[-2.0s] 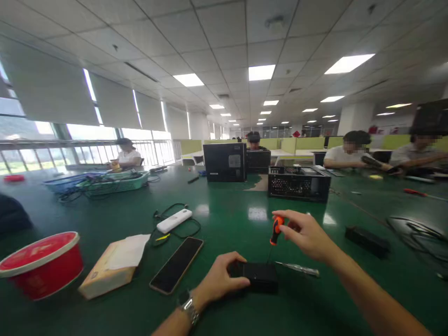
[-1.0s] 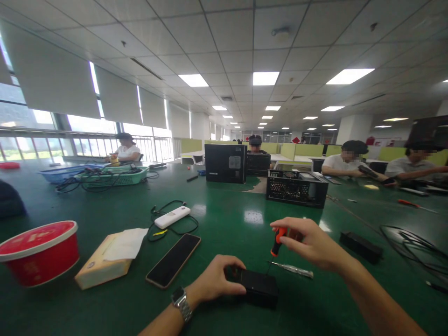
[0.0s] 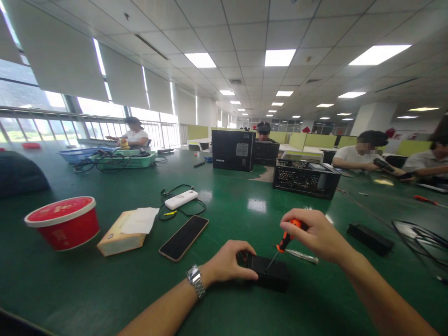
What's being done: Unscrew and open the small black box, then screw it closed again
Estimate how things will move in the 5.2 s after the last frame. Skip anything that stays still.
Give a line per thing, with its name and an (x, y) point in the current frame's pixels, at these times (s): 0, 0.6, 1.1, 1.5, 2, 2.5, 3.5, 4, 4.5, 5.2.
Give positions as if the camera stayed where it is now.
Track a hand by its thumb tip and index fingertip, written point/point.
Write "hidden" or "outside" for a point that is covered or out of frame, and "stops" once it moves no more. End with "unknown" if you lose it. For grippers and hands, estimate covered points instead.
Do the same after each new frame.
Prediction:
orange and black screwdriver: (282, 245) (281, 242) (282, 241) (283, 243) (290, 250) (288, 247) (286, 244) (291, 250) stops
right hand: (283, 224)/(284, 230) (289, 232)/(279, 221) (291, 232)/(281, 222) (290, 233)/(281, 223) (287, 235)/(286, 232) (289, 234)/(286, 230) (296, 238)/(287, 230) (293, 237)/(287, 229) (293, 235)/(286, 227) (293, 238)/(288, 232)

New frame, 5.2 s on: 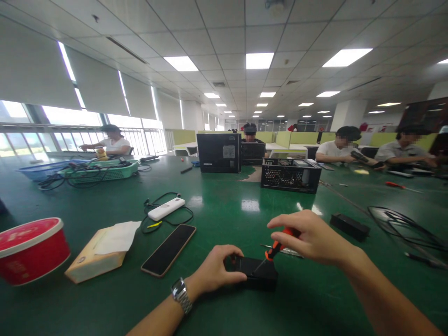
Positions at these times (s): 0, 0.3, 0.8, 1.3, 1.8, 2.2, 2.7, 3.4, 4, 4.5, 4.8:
orange and black screwdriver: (274, 250) (275, 251) (274, 251) (269, 246) (269, 250) (274, 255) (267, 244) (271, 251) (271, 252) (273, 253) (278, 216)
right hand: (275, 238)/(270, 232) (275, 242)/(274, 237) (276, 240)/(272, 236) (279, 239)/(269, 230) (279, 243)/(269, 229) (278, 242)/(271, 234) (275, 235)/(266, 225) (275, 238)/(265, 228) (271, 242)/(263, 227) (271, 244)/(265, 231) (290, 211)/(287, 208)

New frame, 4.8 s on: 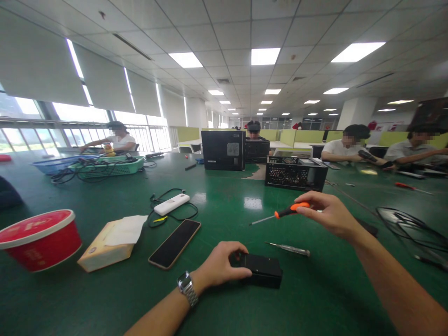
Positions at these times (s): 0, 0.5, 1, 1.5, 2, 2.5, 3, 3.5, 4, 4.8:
black box lid: (262, 264) (263, 263) (263, 264) (262, 263) (263, 263) (262, 265) (265, 257) (262, 264) outside (281, 285)
orange and black screwdriver: (283, 213) (286, 229) stops
thin clear-handled tester screwdriver: (290, 249) (290, 249) (291, 251) (300, 269) (299, 272) (290, 274) (291, 274) (291, 273) (291, 268) (311, 277)
left hand: (251, 276)/(247, 258) (250, 277)/(247, 259) (254, 273)/(252, 259) (255, 271)/(253, 257) (256, 274)/(253, 259) (257, 280)/(252, 260) (257, 280)/(249, 263) (255, 275)/(251, 261) (256, 274)/(251, 261) (254, 288)/(251, 255)
right hand: (296, 208)/(293, 205) (301, 232)/(299, 227) (303, 257)/(298, 260) (315, 270)/(312, 276) (310, 274)/(306, 280) (300, 272)/(298, 279) (299, 284)/(296, 291) (298, 277)/(308, 289) (302, 282)/(312, 298) outside/(268, 332)

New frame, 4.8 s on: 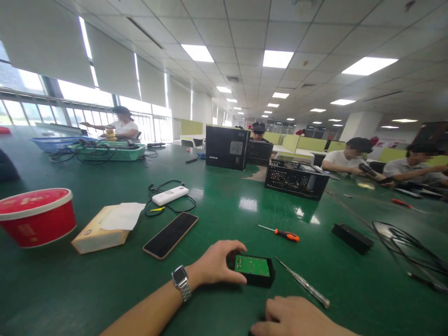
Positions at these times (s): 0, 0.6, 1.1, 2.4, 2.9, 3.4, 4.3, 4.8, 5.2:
small black box: (253, 270) (251, 269) (252, 271) (397, 276) (396, 278) (400, 279) stops
black box lid: (274, 289) (265, 249) (254, 264) (398, 268) (397, 271) (402, 274) stops
small black box: (352, 238) (352, 238) (352, 238) (352, 238) (352, 238) (331, 226) (248, 268) (253, 275) (259, 282)
orange and black screwdriver: (282, 233) (282, 233) (282, 233) (282, 233) (282, 233) (282, 233) (283, 233) (294, 219) (298, 240)
left hand: (246, 288)/(246, 255) (248, 288)/(247, 249) (239, 274)/(240, 257) (237, 245)/(236, 240) (234, 241)/(233, 237) (232, 242)/(232, 234) (246, 278)/(246, 256) (250, 285)/(249, 262) (256, 291)/(254, 270)
right hand: outside/(256, 334) (273, 250)/(279, 250) (266, 266)/(281, 275) (380, 260)/(391, 260) (375, 248)/(386, 249) (335, 227)/(342, 228) (291, 243)/(289, 235) (307, 215)/(301, 220) (303, 222)/(302, 228)

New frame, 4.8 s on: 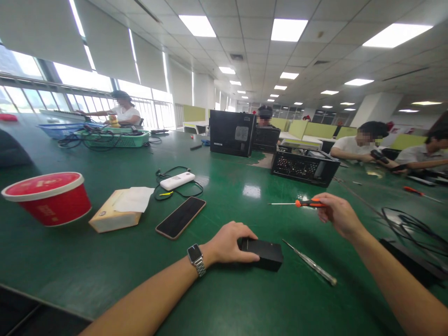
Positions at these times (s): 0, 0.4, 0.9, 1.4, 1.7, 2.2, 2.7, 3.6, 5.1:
orange and black screwdriver: (304, 203) (308, 224) (304, 225) (305, 224) (295, 225) (297, 226) (297, 227) (288, 231) (285, 232)
left hand: (259, 263)/(258, 243) (265, 268)/(262, 250) stops
right hand: (318, 199)/(310, 204) (315, 206)/(313, 212) (313, 210)/(311, 215) (314, 210)/(308, 213) (287, 204)/(288, 204) (289, 208)/(290, 206) (292, 209)/(295, 214) (287, 205)/(294, 220) (293, 228)/(284, 218)

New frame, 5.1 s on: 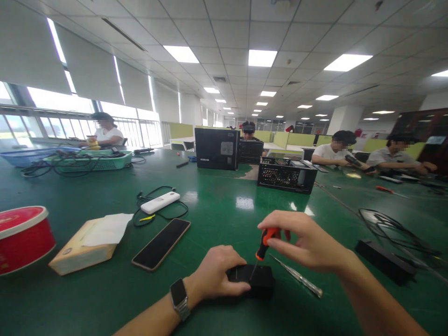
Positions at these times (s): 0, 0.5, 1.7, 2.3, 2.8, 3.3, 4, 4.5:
orange and black screwdriver: (262, 249) (270, 261) (266, 252) (266, 251) (269, 255) (271, 258) (269, 254) (265, 249)
right hand: (269, 244)/(261, 234) (269, 254)/(264, 240) (277, 248)/(268, 239) stops

